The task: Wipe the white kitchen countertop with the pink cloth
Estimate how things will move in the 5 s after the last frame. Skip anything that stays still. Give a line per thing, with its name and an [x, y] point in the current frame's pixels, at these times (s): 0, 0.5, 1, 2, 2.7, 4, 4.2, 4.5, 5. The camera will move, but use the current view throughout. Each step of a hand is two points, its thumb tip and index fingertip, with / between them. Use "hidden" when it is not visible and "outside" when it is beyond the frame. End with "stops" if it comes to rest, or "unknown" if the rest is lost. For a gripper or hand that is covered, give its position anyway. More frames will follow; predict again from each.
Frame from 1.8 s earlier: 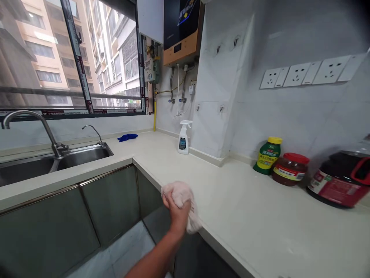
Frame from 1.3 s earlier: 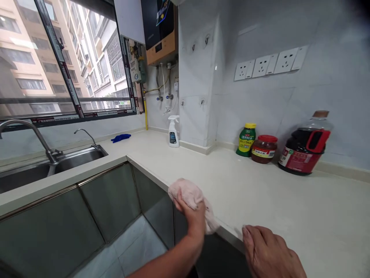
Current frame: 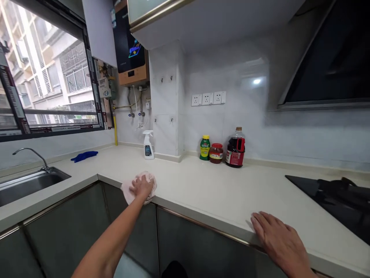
pink cloth: [139, 188] [228, 223] [172, 204] [239, 234] [215, 220] [255, 246] [270, 215] [293, 223] [277, 209]
left hand: [152, 180]/[147, 178] [242, 246]/[233, 218] [167, 203]/[174, 195] [223, 239]/[226, 211] [186, 184]/[185, 188] [190, 188]/[187, 189] stops
right hand: [263, 228]/[255, 219] [261, 226]/[257, 221] [260, 226]/[256, 219] [227, 230]/[223, 210] [207, 221]/[203, 206] [273, 243]/[248, 217] [294, 208]/[276, 185] [300, 224]/[296, 207] [263, 209]/[270, 199]

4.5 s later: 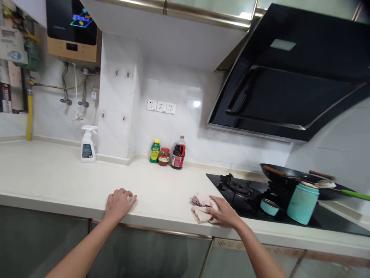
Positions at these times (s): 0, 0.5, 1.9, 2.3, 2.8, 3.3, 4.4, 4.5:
pink cloth: [207, 209] [200, 201] [194, 179] [163, 177] [189, 186] [193, 200] [195, 194] [195, 193]
left hand: [134, 196]/[132, 197] [134, 197]/[134, 197] [111, 196]/[109, 195] [110, 192]/[107, 194] [111, 189]/[108, 192] [112, 191]/[109, 192] [108, 193]/[108, 193] [108, 193]/[108, 193]
right hand: [210, 209]/[209, 197] [192, 202]/[196, 194] [188, 177]/[193, 176] [156, 180]/[160, 175] [186, 186]/[187, 183] [185, 197]/[193, 197] unknown

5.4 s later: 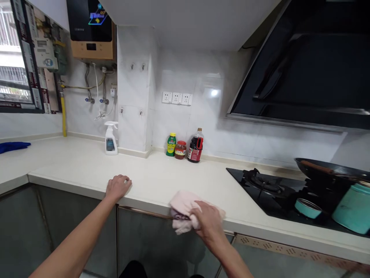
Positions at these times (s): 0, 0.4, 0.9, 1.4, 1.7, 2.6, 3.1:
pink cloth: [192, 211] [246, 224] [179, 209] [160, 207] [225, 219] [189, 210] [190, 188]
right hand: [200, 230]/[190, 214] [263, 239]/[251, 218] [188, 216]/[181, 205] [168, 209]/[163, 202] [238, 228]/[229, 213] [200, 223]/[194, 208] [198, 180]/[202, 177]

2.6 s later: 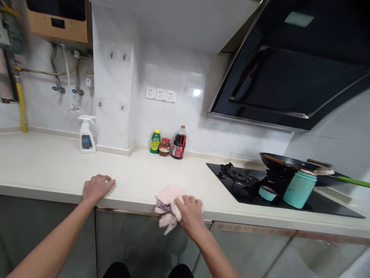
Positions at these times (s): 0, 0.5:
pink cloth: [173, 206] [174, 185]
right hand: [183, 217]/[177, 204] [181, 176]/[185, 173]

